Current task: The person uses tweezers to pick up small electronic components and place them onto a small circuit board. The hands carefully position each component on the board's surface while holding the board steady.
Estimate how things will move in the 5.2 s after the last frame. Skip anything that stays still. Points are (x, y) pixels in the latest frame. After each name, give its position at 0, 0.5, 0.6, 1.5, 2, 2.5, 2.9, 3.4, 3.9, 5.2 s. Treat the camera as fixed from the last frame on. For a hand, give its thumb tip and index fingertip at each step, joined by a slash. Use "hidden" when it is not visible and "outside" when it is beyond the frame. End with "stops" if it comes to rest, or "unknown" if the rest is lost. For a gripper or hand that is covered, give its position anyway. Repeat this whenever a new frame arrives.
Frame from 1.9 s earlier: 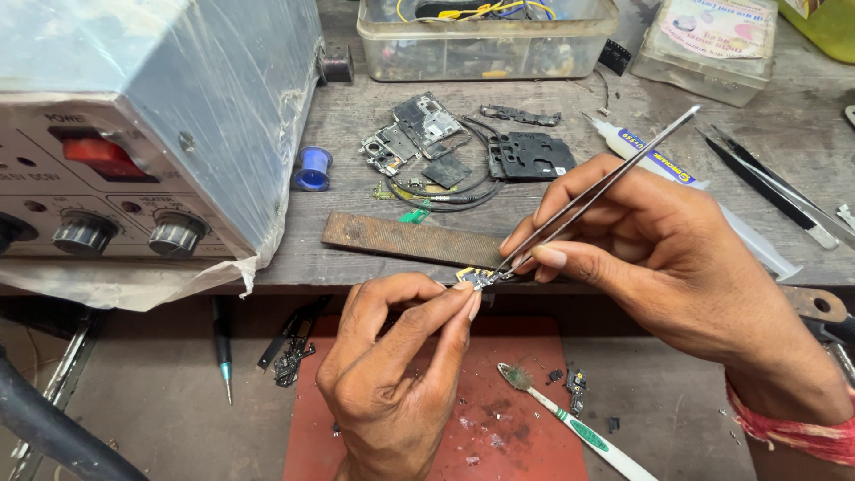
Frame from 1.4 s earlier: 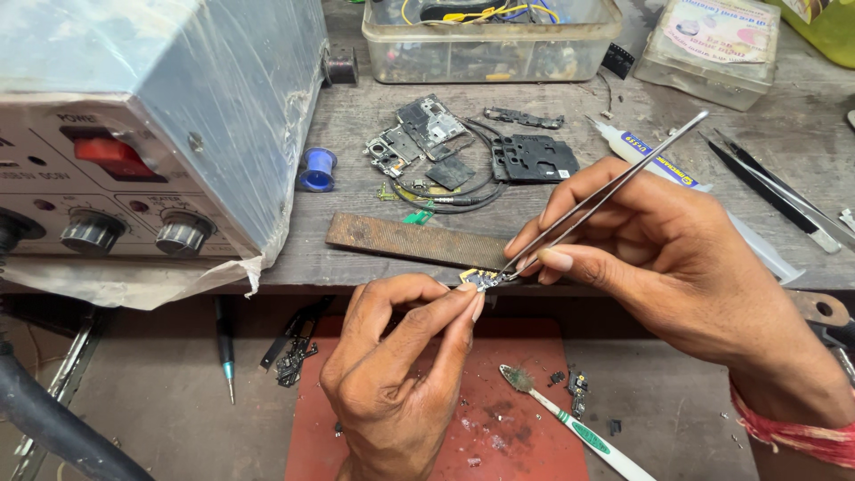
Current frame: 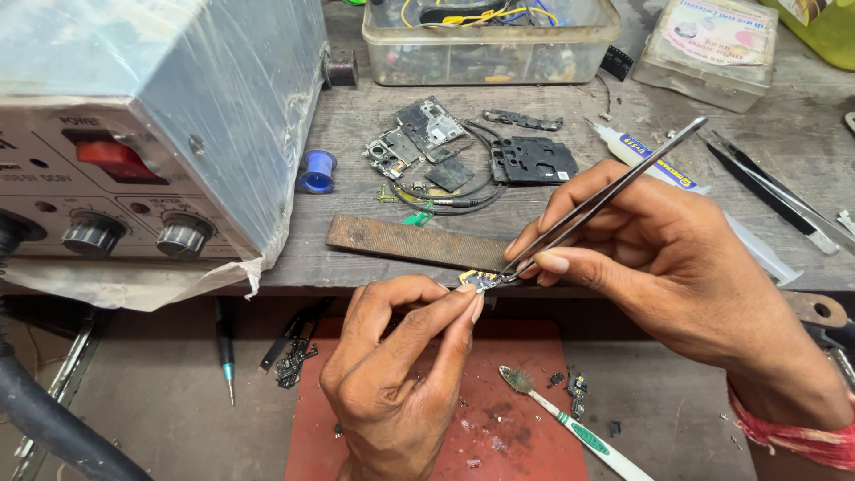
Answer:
long metal tweezers: (604, 196) (605, 197) (605, 197) (606, 198) (606, 198) (607, 198) (607, 198) (622, 191) (742, 212) outside

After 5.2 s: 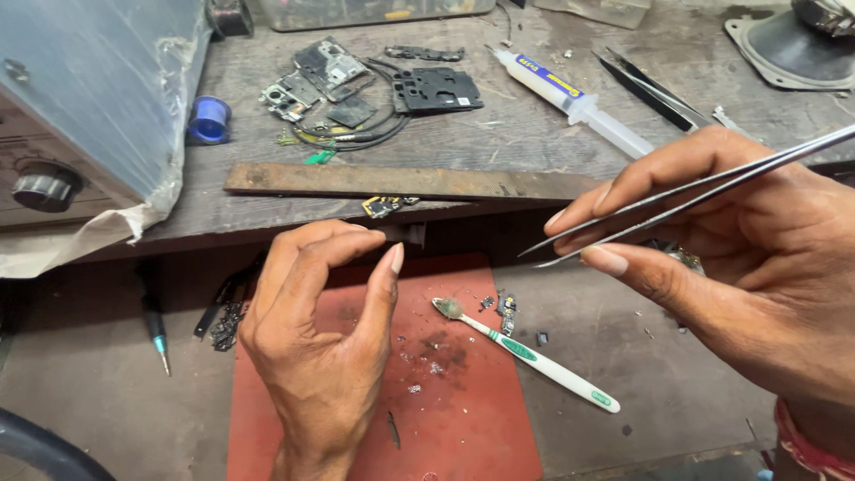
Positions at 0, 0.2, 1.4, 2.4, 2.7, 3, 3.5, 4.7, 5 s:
long metal tweezers: (695, 194) (702, 206) (579, 320) (584, 353) (583, 381) (567, 398) (552, 413) (560, 396) (586, 360)
tiny electronic component: hidden hidden (464, 407) (464, 407) (464, 407) (464, 407) (464, 407) (463, 392) (469, 356)
left hand: (394, 255)/(372, 235) (395, 255)/(377, 242) (432, 334)/(421, 326) (433, 349)/(414, 372) (431, 364)/(415, 387) (426, 360)/(408, 383) (404, 349)/(379, 377) (406, 349)/(381, 377) (422, 335)/(418, 326)
right hand: (611, 249)/(618, 206) (615, 261)/(619, 221) (531, 369)/(527, 334) (533, 389)/(531, 354) (532, 409)/(533, 379) (523, 421)/(528, 392) (511, 429)/(520, 403) (517, 411)/(524, 387) (530, 375)/(535, 345)

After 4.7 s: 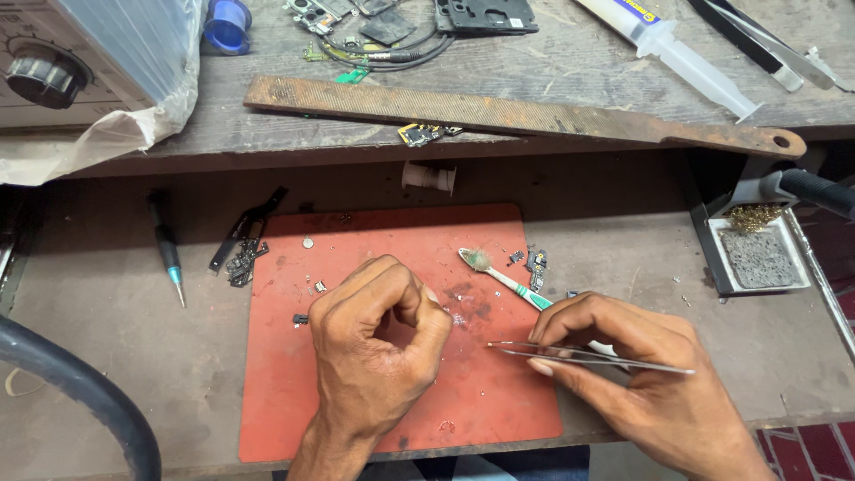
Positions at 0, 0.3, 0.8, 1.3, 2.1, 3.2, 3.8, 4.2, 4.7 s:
long metal tweezers: (590, 358) (629, 320) (658, 241) (637, 196) (646, 75) (606, 58) (599, 66) stops
tiny electronic component: (489, 345) (503, 306) (479, 239) (456, 195) (459, 117) hidden hidden hidden hidden
left hand: (429, 297)/(403, 324) (449, 283)/(446, 272) (455, 256)/(446, 210) (449, 239)/(443, 188) (417, 172)/(387, 125) (430, 173)/(416, 118) (430, 174)/(419, 117) (433, 174)/(426, 121) (432, 176)/(429, 118)
right hand: (542, 370)/(552, 346) (563, 332)/(572, 302) (566, 272)/(569, 231) (550, 228)/(556, 191) (553, 137)/(560, 96) (529, 127)/(528, 94) (529, 134)/(526, 102) stops

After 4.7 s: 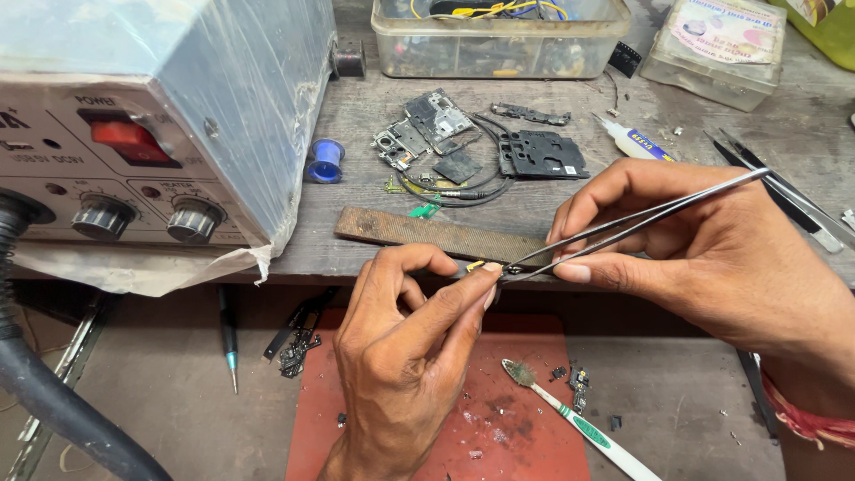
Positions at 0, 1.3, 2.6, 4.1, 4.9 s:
long metal tweezers: (637, 220) (642, 223) (647, 224) (712, 321) (733, 331)
tiny electronic component: hidden hidden hidden (512, 330) (528, 359)
left hand: (485, 300)/(490, 258) (490, 298)/(493, 261) (495, 298)/(490, 262) (489, 348)/(504, 334) (497, 374)/(518, 362)
right hand: (573, 269)/(570, 242) (576, 271)/(576, 237) (586, 268)/(584, 234) (558, 353)/(530, 313) (561, 370)/(545, 342)

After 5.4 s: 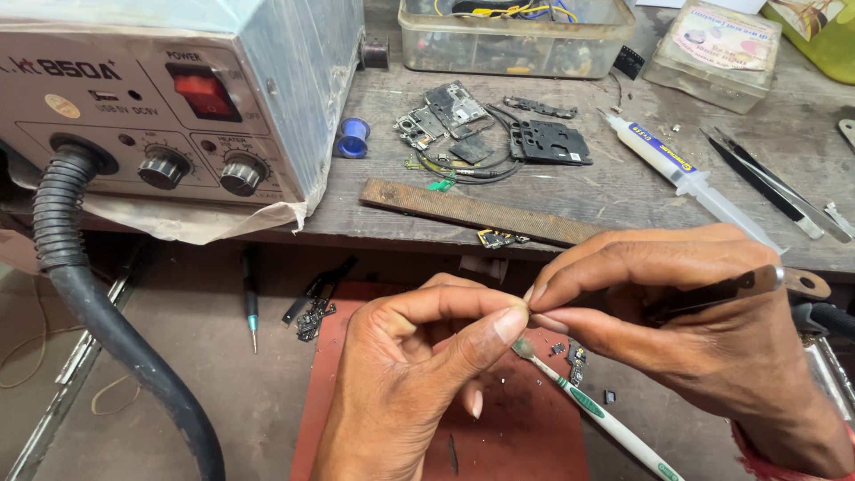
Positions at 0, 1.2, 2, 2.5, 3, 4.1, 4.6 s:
long metal tweezers: (701, 297) (687, 297) (684, 311) (687, 299) (682, 287) (721, 230) (723, 236)
small black and gold circuit board: (500, 238) (500, 238) (500, 238) (500, 238) (500, 238) (500, 238) (524, 236)
tiny electronic component: (529, 311) (523, 300) (522, 300) (522, 300) (517, 292) hidden hidden
left hand: (510, 324)/(519, 316) (503, 314)/(515, 311) (505, 314)/(515, 311) (500, 314)/(513, 311) (504, 312)/(510, 302) (507, 253)/(499, 234) (511, 256)/(508, 239)
right hand: (562, 318)/(552, 300) (555, 310)/(547, 283) (548, 315)/(547, 288) (557, 312)/(545, 285) (556, 309)/(542, 284) (802, 151)/(620, 231) (804, 159)/(617, 237)

